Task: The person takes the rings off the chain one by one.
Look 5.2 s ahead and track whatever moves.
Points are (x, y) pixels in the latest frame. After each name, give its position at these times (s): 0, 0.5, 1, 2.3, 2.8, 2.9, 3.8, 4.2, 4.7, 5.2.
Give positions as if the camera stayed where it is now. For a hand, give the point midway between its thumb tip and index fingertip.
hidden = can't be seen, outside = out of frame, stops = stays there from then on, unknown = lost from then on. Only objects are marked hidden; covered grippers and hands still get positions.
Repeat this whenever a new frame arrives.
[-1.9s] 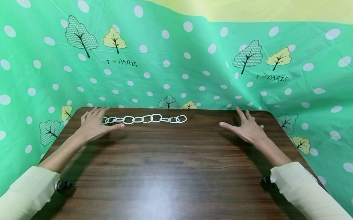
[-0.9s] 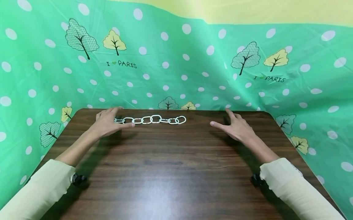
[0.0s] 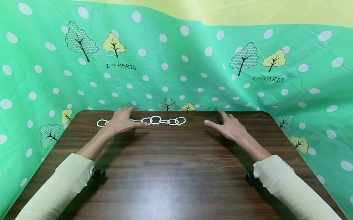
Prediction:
left hand: (147, 116) (153, 112) (161, 116) (178, 120) (181, 120) (181, 120) (182, 121) (181, 122) (180, 128) (180, 127)
right hand: (219, 115) (215, 114) (207, 114) (197, 118) (193, 119) (193, 118) (186, 121) (187, 123) (189, 121) (189, 119)

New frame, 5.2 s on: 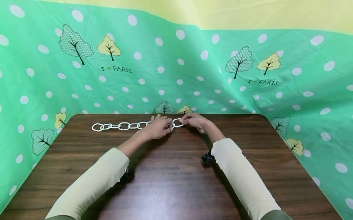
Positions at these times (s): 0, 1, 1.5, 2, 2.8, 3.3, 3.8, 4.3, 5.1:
white plastic link chain: (133, 126) (139, 126) (140, 126) (141, 127) (142, 127) stops
white plastic ring: (178, 123) (178, 128) (179, 129) (185, 132) (215, 129) (228, 130) stops
white plastic ring: (171, 126) (174, 123) (174, 122) (175, 122) (178, 120) stops
left hand: (176, 130) (178, 121) (178, 120) (178, 119) (181, 118) stops
right hand: (186, 122) (185, 126) (185, 127) (192, 129) (224, 128) (236, 129) (237, 129) (236, 127) (211, 119)

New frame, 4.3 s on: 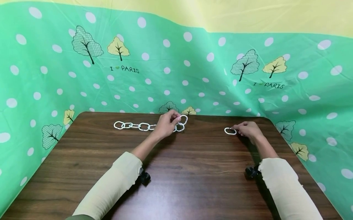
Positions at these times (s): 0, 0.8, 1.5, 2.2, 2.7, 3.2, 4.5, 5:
white plastic ring: (183, 119) (183, 120) (183, 120) (184, 121) (185, 121) (187, 120) (192, 129) (202, 132)
right hand: (240, 129) (215, 120) (191, 120) (190, 121) (193, 122) (196, 121) (198, 127) (209, 131)

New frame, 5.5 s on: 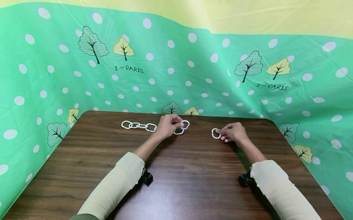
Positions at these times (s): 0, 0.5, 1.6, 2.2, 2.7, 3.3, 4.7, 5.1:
white plastic ring: (185, 124) (186, 124) (187, 124) (187, 124) (187, 125) (188, 125) (190, 127) (189, 131)
white plastic ring: (179, 131) (179, 131) (179, 131) (179, 131) (179, 131) (181, 129) (184, 126) (185, 126)
right hand: (224, 132) (230, 133) (210, 128) (199, 124) (194, 124) (195, 124) (198, 126) (195, 128)

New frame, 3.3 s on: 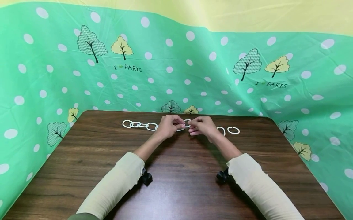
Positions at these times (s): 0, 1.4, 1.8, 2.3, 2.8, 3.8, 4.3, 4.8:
white plastic ring: (187, 123) (190, 126) (189, 129) (189, 130) (192, 129) (194, 129) (198, 130) (206, 132)
right hand: (194, 123) (197, 125) (195, 126) (196, 127) (198, 128) (199, 128) (206, 128) (213, 130)

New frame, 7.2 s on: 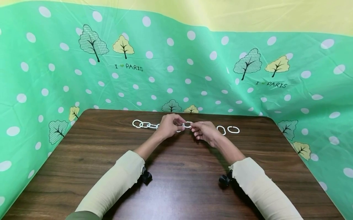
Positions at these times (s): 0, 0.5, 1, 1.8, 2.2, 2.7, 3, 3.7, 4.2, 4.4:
white plastic ring: (188, 125) (189, 125) (191, 123) (192, 125) (191, 128) (192, 130) (193, 130) (197, 133) stops
right hand: (196, 126) (197, 126) (200, 125) (200, 125) (197, 127) (198, 127) (200, 128) (205, 131) (203, 128) (200, 126)

